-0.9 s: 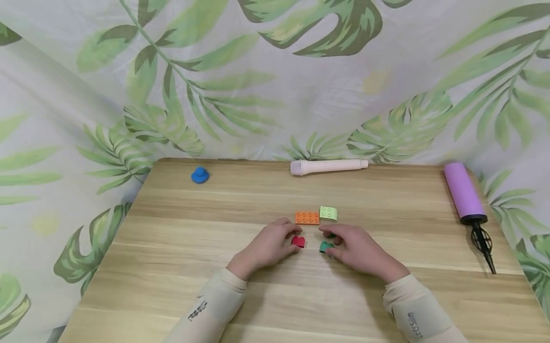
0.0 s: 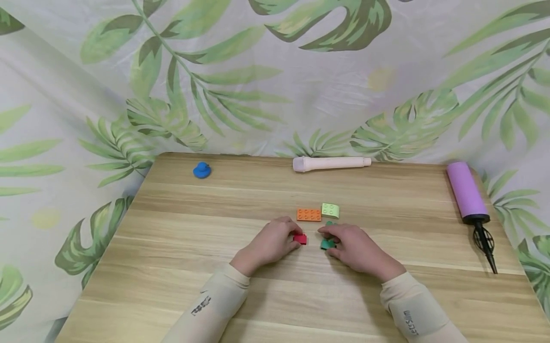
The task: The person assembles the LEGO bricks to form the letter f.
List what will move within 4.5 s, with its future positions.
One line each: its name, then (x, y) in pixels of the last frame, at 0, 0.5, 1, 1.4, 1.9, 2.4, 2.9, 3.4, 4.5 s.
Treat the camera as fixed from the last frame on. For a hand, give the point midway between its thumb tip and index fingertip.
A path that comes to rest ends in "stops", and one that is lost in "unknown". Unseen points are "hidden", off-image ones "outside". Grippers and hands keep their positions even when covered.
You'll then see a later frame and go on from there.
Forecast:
small dark green brick: (327, 244) (328, 245) (327, 247) (328, 248) (324, 246) (312, 239) (305, 238) stops
right hand: (311, 239) (311, 241) (311, 242) (311, 244) (308, 241) (298, 237) (291, 239) stops

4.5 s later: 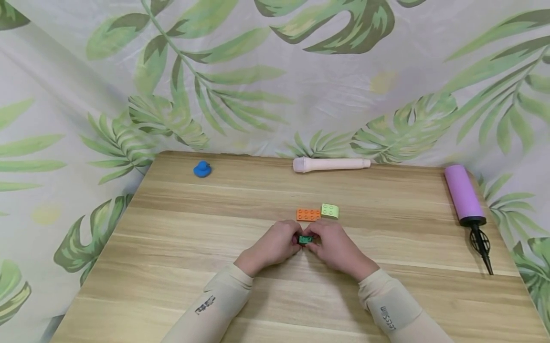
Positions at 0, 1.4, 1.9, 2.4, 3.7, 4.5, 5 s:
long orange brick: (308, 214) (308, 214) (308, 214) (309, 215) (311, 223) (304, 233) (305, 234)
right hand: (294, 240) (295, 238) (304, 220) (298, 210) (302, 222) (296, 232) (296, 234)

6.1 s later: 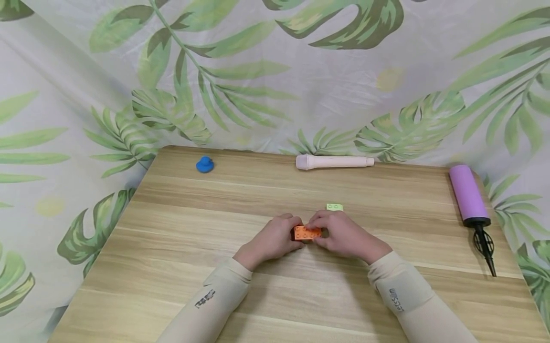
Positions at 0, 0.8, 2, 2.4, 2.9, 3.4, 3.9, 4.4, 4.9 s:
right hand: (299, 233) (298, 234) (317, 217) (323, 220) (320, 223) (318, 228) (319, 233) (321, 232) (316, 227)

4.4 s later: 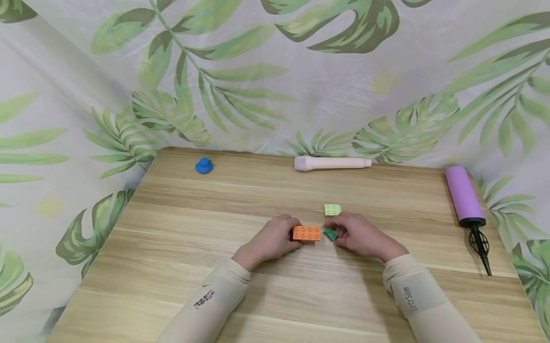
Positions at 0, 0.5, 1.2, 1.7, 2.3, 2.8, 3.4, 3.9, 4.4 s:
small dark green brick: (330, 233) (325, 226) (304, 229) stops
right hand: (319, 232) (315, 227) (293, 229) (292, 230) (293, 232) (293, 232) (293, 233) (294, 233) (310, 215)

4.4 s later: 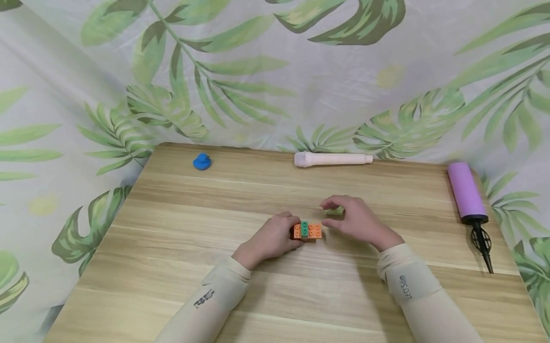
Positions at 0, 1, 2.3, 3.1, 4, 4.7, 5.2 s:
long orange brick: (309, 232) (309, 232) (305, 233) (297, 232) stops
light green brick: (335, 210) (334, 207) (311, 223) (309, 227) stops
right hand: (311, 213) (319, 207) (300, 222) (298, 227) stops

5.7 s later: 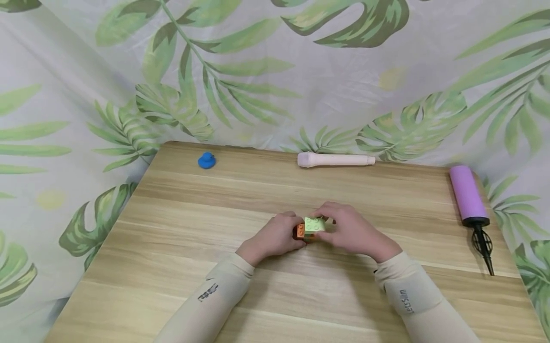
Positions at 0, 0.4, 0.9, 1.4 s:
long orange brick: (301, 231) (301, 233) (302, 232) (312, 231)

